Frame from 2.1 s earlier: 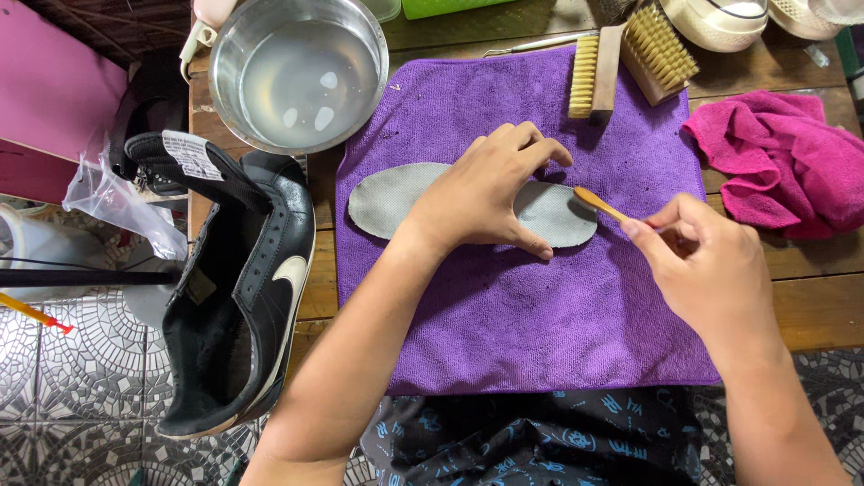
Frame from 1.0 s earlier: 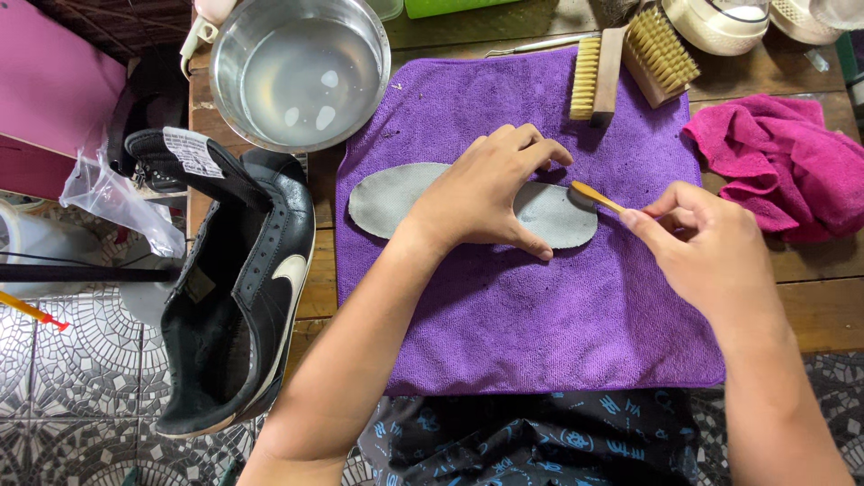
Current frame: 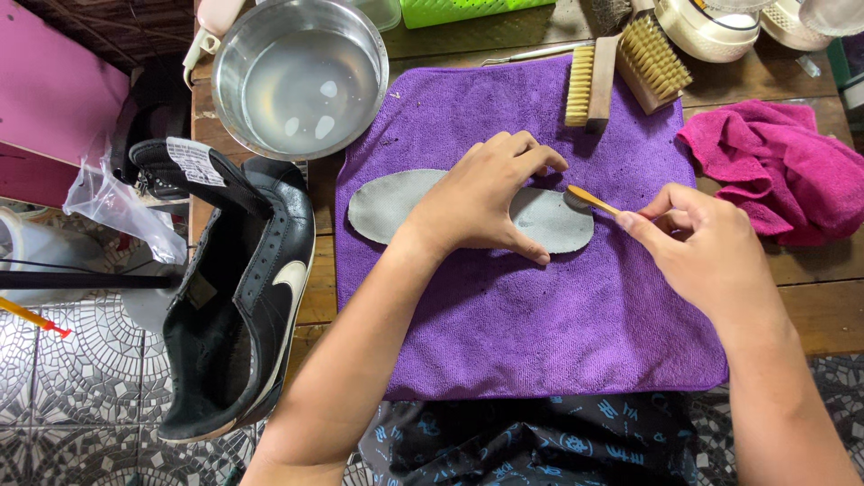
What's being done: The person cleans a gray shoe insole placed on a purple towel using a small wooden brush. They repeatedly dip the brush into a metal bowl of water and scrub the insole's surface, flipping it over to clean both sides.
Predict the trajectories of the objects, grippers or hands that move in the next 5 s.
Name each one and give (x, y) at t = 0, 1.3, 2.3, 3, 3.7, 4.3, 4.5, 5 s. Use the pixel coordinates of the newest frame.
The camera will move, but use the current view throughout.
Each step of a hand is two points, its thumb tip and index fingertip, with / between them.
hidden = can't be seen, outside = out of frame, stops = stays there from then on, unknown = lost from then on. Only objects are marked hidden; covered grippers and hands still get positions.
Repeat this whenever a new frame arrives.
wooden toothbrush: (626, 219) (603, 211) (591, 212) (600, 213) (600, 214) (594, 209) (604, 215) (647, 234)
right hand: (620, 216)/(646, 234) (594, 211)/(616, 218) (588, 213)/(608, 222) (595, 216)/(620, 227) (594, 214)/(619, 226) (588, 211)/(612, 219) (603, 216)/(629, 227) (645, 236)/(669, 248)

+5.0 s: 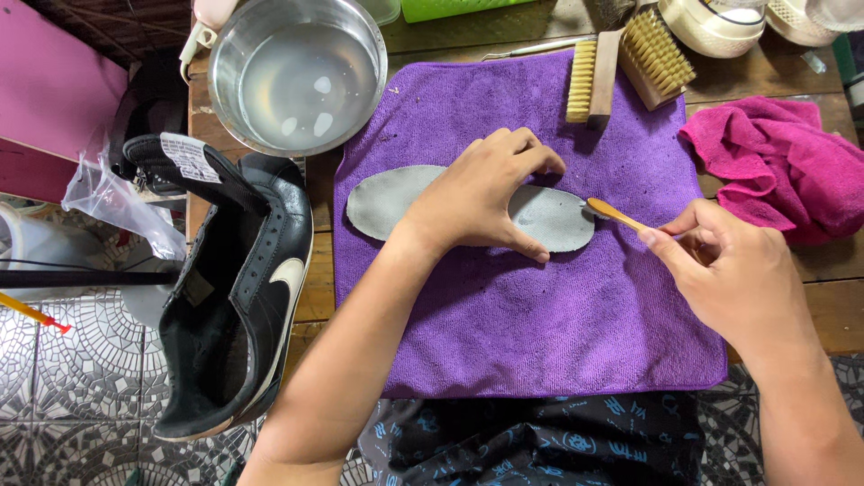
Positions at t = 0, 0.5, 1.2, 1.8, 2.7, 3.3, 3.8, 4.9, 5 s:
gray shoe insole: (470, 209) (486, 219) (487, 167) (508, 218) (522, 285) stops
wooden toothbrush: (648, 232) (655, 193) (642, 78) (653, 183) (683, 364) (392, 62) (373, 83) (448, 53) (496, 62)
left hand: (544, 267)/(559, 177) (484, 182)/(482, 180) (472, 129)/(478, 142) (479, 169)/(480, 171) (481, 248)/(465, 243) (464, 236)/(459, 190) (481, 228)/(470, 176) (476, 229)/(459, 185) (475, 228)/(460, 188)
right hand: (646, 234)/(670, 246) (648, 191)/(670, 191) (628, 113)/(646, 71) (646, 196)/(658, 189) (688, 409)/(678, 367) (405, 56)/(408, 65) (375, 85)/(396, 78) (462, 59)/(450, 65) (510, 66)/(501, 87)

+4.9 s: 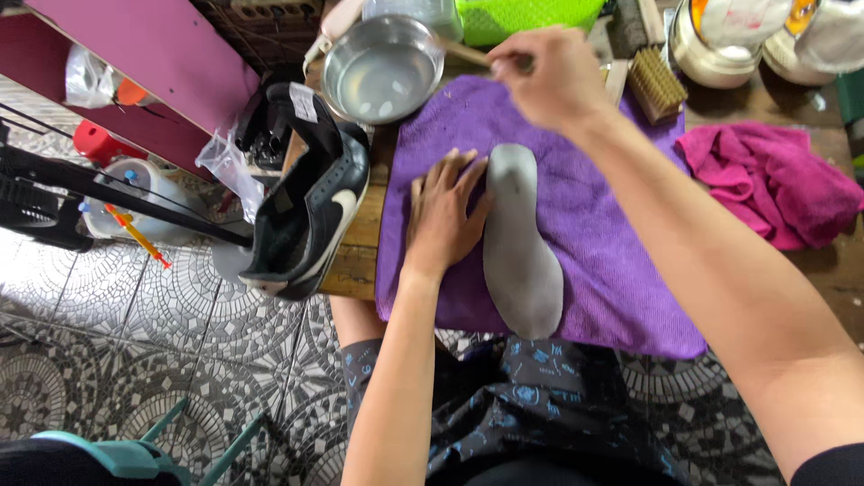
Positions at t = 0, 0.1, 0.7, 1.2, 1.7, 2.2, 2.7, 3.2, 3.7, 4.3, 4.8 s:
wooden toothbrush: (486, 61) (519, 69) (603, 174) (615, 113) (569, 146) (607, 155) (592, 196) (563, 146) (567, 153) stops
left hand: (491, 197)/(484, 163) (490, 197)/(484, 166) (493, 192)/(485, 170) (504, 183)/(498, 174) (508, 148)/(514, 150) (506, 144)/(510, 141) (506, 144)/(509, 142) (506, 144)/(510, 142) (505, 147)/(509, 146) (496, 146)/(510, 146) (497, 146)/(512, 146)
right hand: (495, 65)/(486, 69) (529, 73)/(522, 87) (621, 169)/(608, 174) (627, 116)/(612, 121) (576, 150)/(576, 148) (615, 150)/(592, 135) (593, 193)/(594, 197) (565, 157)/(562, 146) stops

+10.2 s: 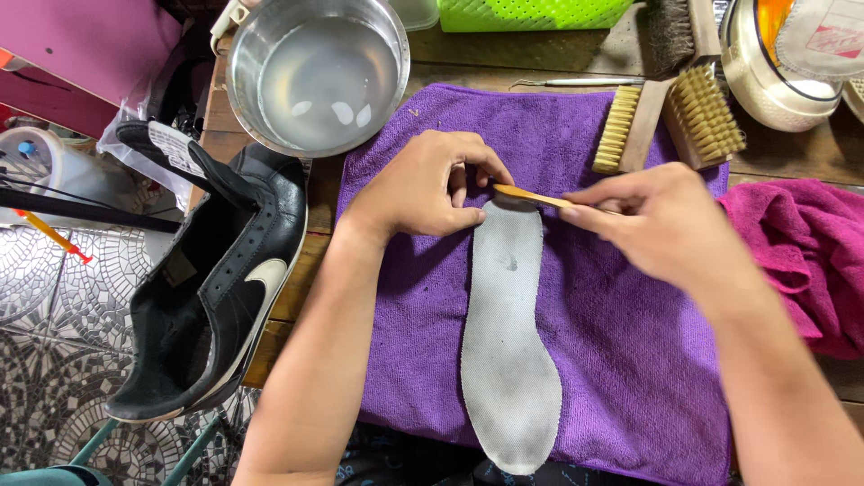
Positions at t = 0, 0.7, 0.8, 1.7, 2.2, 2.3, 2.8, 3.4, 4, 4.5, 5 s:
wooden toothbrush: (564, 204) (558, 207) (572, 213) (559, 224) (561, 213) (546, 240) (547, 208) (562, 203) (564, 208) (571, 213) (555, 211)
left hand: (478, 213)/(509, 193) (474, 211)/(508, 197) (472, 210)/(510, 197) (464, 207)/(506, 197) (473, 204)/(505, 197) (482, 196)/(502, 197) (481, 181)/(498, 190) (492, 159)/(500, 189) (462, 198)/(505, 196) (477, 202)/(505, 199) (476, 208)/(503, 200)
right hand: (564, 217)/(562, 212) (561, 219)/(560, 215) (570, 222)/(569, 216) (564, 230)/(555, 216) (558, 229)/(557, 209) (546, 242)/(545, 223) (543, 216)/(545, 203) (562, 206)/(567, 194) (558, 214)/(567, 201) (567, 215)/(577, 209) (550, 215)/(564, 216)

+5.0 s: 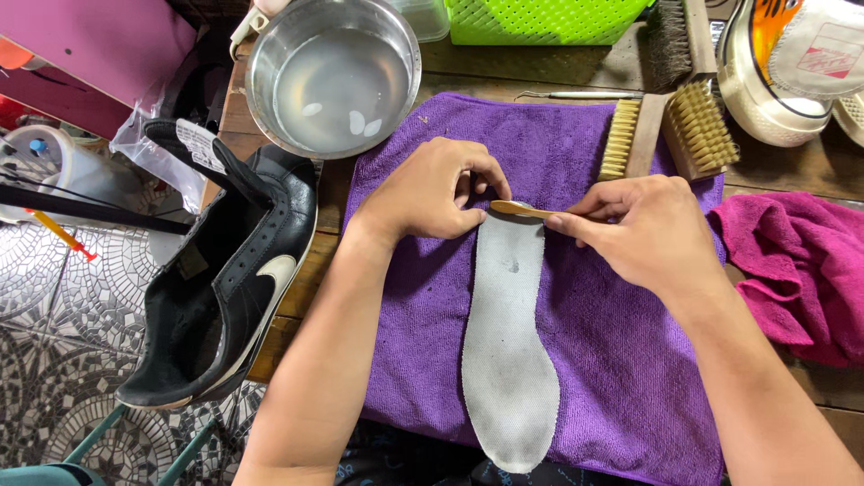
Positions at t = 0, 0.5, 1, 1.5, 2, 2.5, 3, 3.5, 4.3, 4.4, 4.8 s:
wooden toothbrush: (558, 217) (584, 215) (560, 214) (566, 213) (582, 221) (559, 214) (579, 218) (560, 210) (560, 212) (574, 223) (575, 248)
right hand: (553, 221)/(566, 222) (579, 217)/(582, 221) (560, 219)/(566, 226) (564, 220)/(572, 232) (579, 227)/(586, 244) (557, 219)/(572, 236) (572, 221)/(591, 248) (559, 217)/(573, 228) (556, 219)/(573, 243) (565, 229)/(578, 250) (574, 256)/(586, 274)

